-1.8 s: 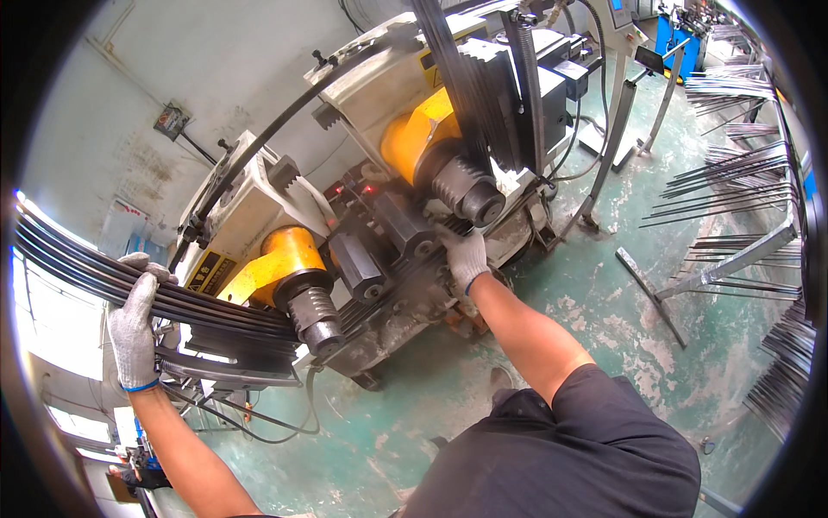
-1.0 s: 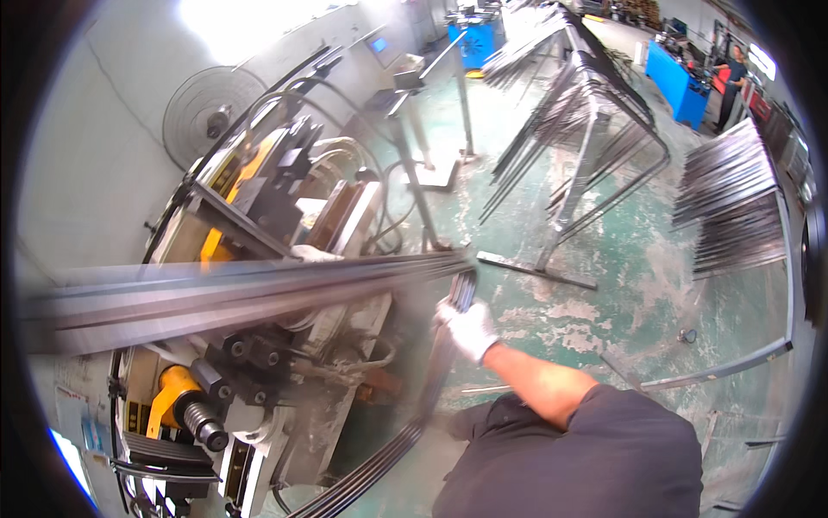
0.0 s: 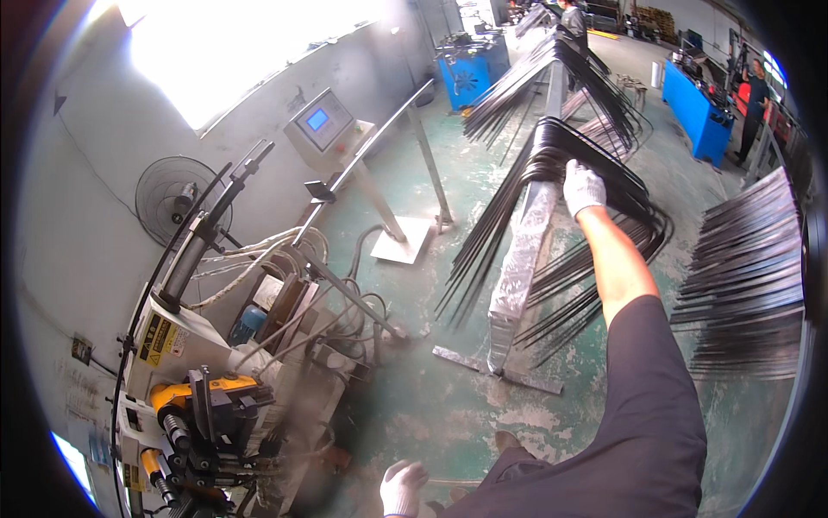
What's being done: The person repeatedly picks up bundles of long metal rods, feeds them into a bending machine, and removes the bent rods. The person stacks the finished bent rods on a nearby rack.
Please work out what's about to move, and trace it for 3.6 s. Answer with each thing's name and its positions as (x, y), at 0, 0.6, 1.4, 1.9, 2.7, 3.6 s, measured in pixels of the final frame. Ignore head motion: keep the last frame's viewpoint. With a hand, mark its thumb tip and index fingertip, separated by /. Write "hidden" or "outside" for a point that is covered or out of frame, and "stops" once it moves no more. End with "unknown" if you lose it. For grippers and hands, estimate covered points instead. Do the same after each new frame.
left hand: (411, 467)/(408, 460) outside outside unknown
right hand: (573, 173)/(574, 169) (537, 390)/(541, 379) outside outside unknown

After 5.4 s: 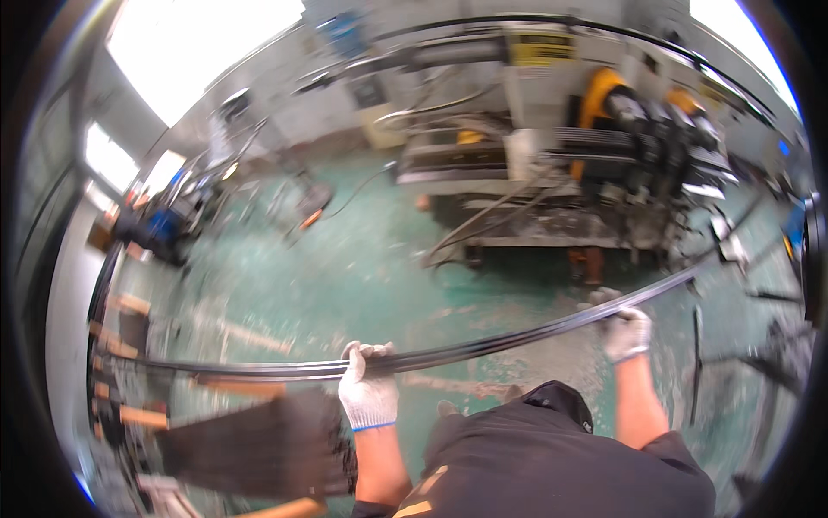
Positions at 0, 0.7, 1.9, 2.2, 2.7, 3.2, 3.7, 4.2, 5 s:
bundle of dark metal rods: (446, 354) (615, 185) (649, 165) (654, 163) (657, 161) (616, 128) (603, 145) (589, 131) (654, 154)
left hand: (349, 354)/(351, 347) (407, 145)/(416, 150) (462, 132)/(473, 133) (511, 128)/(524, 131) (497, 131)/(504, 132) (440, 144)/(459, 146) (304, 160)/(310, 164) (322, 161)/(327, 158) (320, 158)/(328, 160)
right hand: (619, 305)/(610, 292) (691, 198)/(687, 202) (690, 170)/(685, 169) (697, 196)/(695, 193) (689, 236)/(676, 241) (652, 257)/(641, 263) (633, 292)/(624, 301) (621, 271)/(614, 282) (620, 272)/(614, 280)

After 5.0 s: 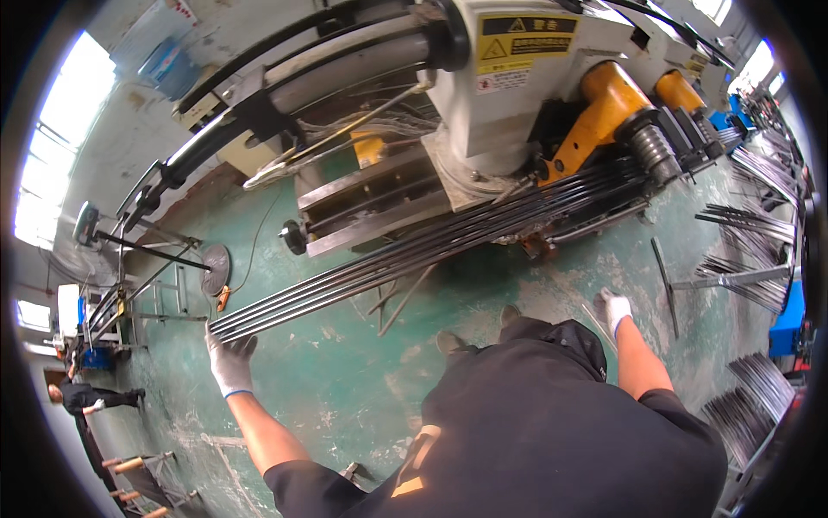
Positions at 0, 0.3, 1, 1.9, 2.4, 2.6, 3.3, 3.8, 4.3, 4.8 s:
bundle of dark metal rods: (647, 168) (660, 166) (660, 166) (660, 166) (672, 160) (676, 163) (665, 166) stops
left hand: (207, 337)/(215, 323) (223, 354)/(234, 336) (456, 287)/(453, 283) (407, 262)/(421, 249) (385, 217)/(380, 177) (427, 59)/(402, 61) (696, 10)/outside (704, 22)/outside (714, 27)/(703, 5) (715, 27)/(700, 4)
right hand: (603, 286)/(598, 296) (599, 271)/(594, 278) (610, 240)/(612, 248) (688, 178)/(680, 179) (682, 143)/(668, 142) (677, 136)/(667, 134) stops

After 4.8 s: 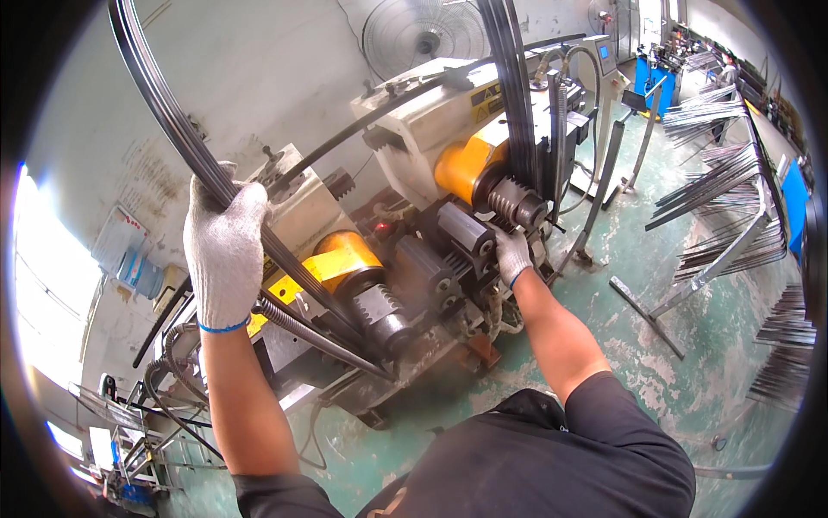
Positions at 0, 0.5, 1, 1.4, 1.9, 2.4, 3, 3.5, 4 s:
bundle of dark metal rods: (455, 287) (467, 285) (464, 279) (463, 279) (471, 278) (690, 326) (762, 255) hidden hidden
left hand: (250, 188)/(238, 175) (205, 172)/(206, 166) (216, 213)/(210, 199) (215, 211)/(229, 218) (191, 242)/(214, 242) (468, 457)/(472, 439) (675, 362)/(671, 356) (658, 410)/(654, 406) outside
right hand: (491, 223)/(488, 219) (491, 233)/(487, 229) (489, 246)/(482, 243) (487, 246)/(481, 240) (495, 246)/(488, 236) (702, 286)/(701, 287) (768, 214)/(770, 214) unknown

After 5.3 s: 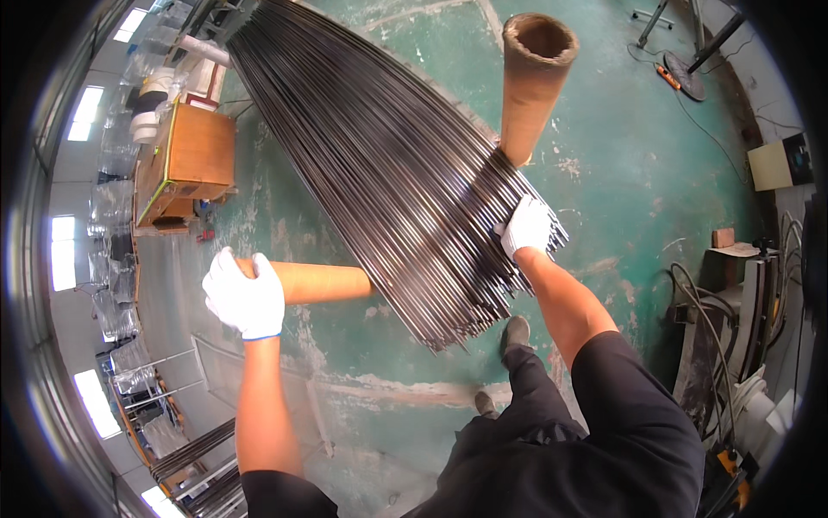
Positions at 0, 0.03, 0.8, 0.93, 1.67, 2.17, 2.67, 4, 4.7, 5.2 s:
bundle of long metal rods: hidden hidden hidden hidden (402, 165) (358, 174) (379, 222) (666, 492) (708, 516) outside
left hand: (252, 265)/(225, 255) (252, 265)/(226, 255) (253, 268)/(228, 254) (254, 268)/(229, 252) (254, 269)/(232, 255) (260, 269)/(237, 258) (457, 285)/(455, 285) (717, 474)/(719, 471) unknown
right hand: (502, 225)/(525, 204) (500, 224)/(522, 206) (493, 240)/(506, 229) (500, 239)/(508, 232) (483, 254)/(499, 251) (458, 273)/(474, 280) (557, 452)/(573, 442) outside outside outside

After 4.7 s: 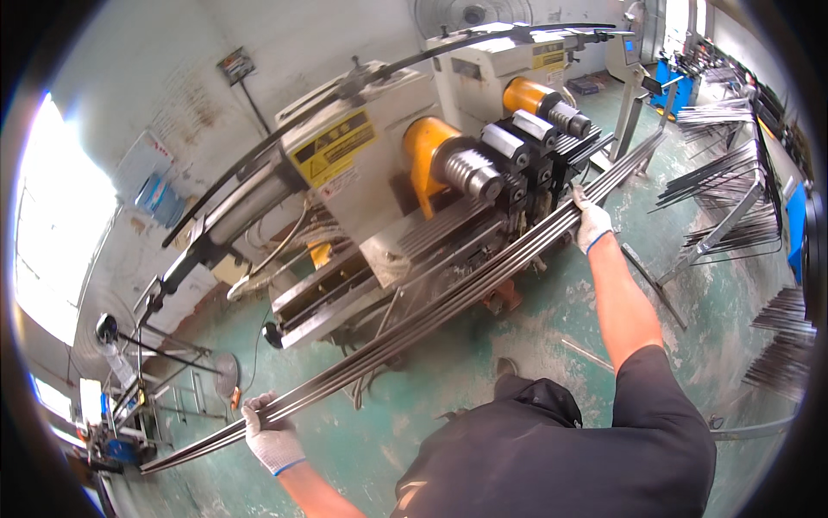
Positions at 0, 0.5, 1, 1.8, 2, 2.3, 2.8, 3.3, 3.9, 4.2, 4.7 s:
bundle of long metal rods: (485, 278) (523, 189) (520, 189) (522, 189) (517, 190) (468, 210) (449, 229) (438, 232) (480, 208) (520, 182) (520, 182)
left hand: (242, 408)/(253, 404) (313, 304)/(322, 301) (337, 280)/(352, 274) (323, 295)/(336, 288) (328, 294)/(338, 286) (334, 296)/(351, 285) (207, 400)/(217, 387) (210, 393)/(209, 389) (207, 395)/(208, 388) (192, 414)/(204, 402) (401, 361)/(397, 360)
right hand: (576, 189)/(572, 193) (561, 160)/(554, 160) (554, 159)/(545, 159) (560, 165)/(552, 176) (564, 180)/(560, 187) (563, 211)/(563, 207) (565, 315)/(561, 321) (559, 319)/(556, 326) (550, 332)/(548, 342) (531, 315)/(532, 322) (543, 278)/(545, 279)

